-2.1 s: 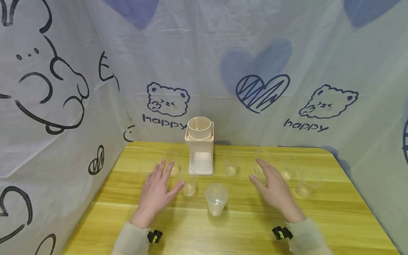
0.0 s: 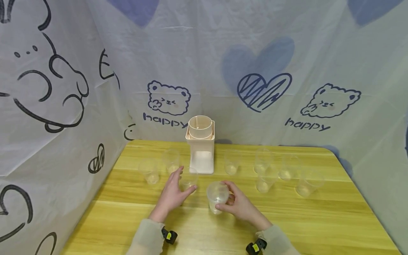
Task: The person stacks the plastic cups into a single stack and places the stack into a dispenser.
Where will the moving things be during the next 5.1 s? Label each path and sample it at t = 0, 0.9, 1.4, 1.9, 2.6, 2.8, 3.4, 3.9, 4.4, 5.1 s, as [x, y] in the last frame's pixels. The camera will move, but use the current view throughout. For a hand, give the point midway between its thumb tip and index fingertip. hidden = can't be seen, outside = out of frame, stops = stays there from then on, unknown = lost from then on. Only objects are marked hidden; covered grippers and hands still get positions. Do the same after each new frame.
clear plastic cup: [189, 181] [188, 181] [187, 177] [194, 172] [212, 180] [215, 183] [218, 188] [218, 191] stops
left hand: [189, 173] [188, 172] [189, 169] [194, 165] [211, 173] [213, 174] [216, 179] [216, 183] [215, 185] [214, 186]

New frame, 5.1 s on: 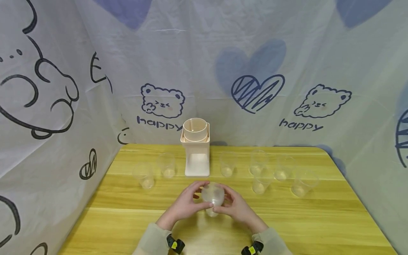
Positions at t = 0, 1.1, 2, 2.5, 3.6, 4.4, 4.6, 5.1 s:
left hand: [210, 189] [208, 189] [182, 165] [178, 157] [179, 161] [177, 154] stops

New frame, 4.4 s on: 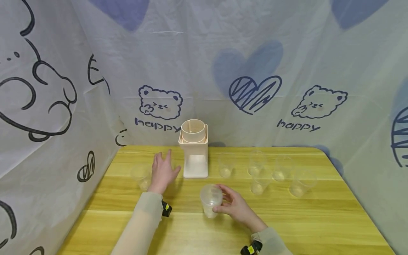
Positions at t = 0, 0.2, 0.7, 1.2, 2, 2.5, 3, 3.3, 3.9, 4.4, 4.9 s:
clear plastic cup: [167, 165] [167, 165] [169, 167] [171, 170] [174, 170] [177, 169] [181, 168] [187, 169] [202, 176] [207, 183] [209, 189]
left hand: [175, 156] [174, 156] [174, 158] [173, 161] [175, 161] [178, 161] [182, 162] [188, 163] [199, 171] [204, 177] [207, 182]

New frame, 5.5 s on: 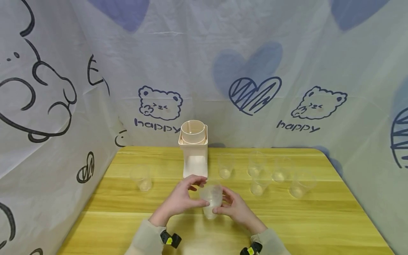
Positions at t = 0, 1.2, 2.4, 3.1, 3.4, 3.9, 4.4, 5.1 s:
left hand: [207, 187] [207, 192] [186, 176] [152, 166] [146, 167] [146, 168] stops

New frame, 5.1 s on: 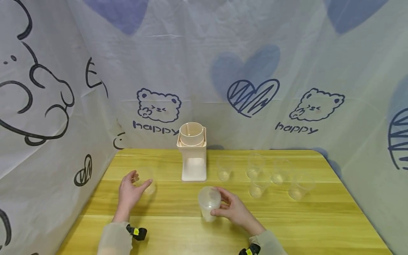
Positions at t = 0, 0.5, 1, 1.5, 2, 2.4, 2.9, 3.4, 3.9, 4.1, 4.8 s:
clear plastic cup: [145, 181] [150, 180] [158, 176] [171, 175] [186, 177] [198, 180] [205, 185] [207, 187] [209, 195] [209, 196] [210, 199]
left hand: [145, 172] [149, 170] [158, 168] [171, 170] [186, 173] [196, 176] [201, 178] [203, 181] [205, 187] [206, 189] [206, 191]

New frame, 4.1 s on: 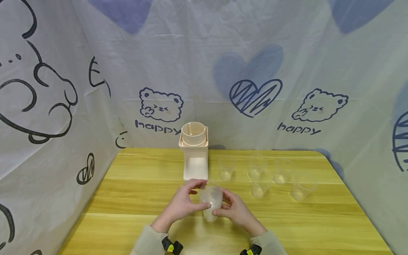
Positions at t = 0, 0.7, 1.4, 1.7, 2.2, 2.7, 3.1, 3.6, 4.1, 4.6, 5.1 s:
right hand: [211, 194] [210, 195] [210, 195] [213, 195] [211, 194] [210, 193] [216, 186] [226, 170] [227, 165] [228, 163] [227, 161]

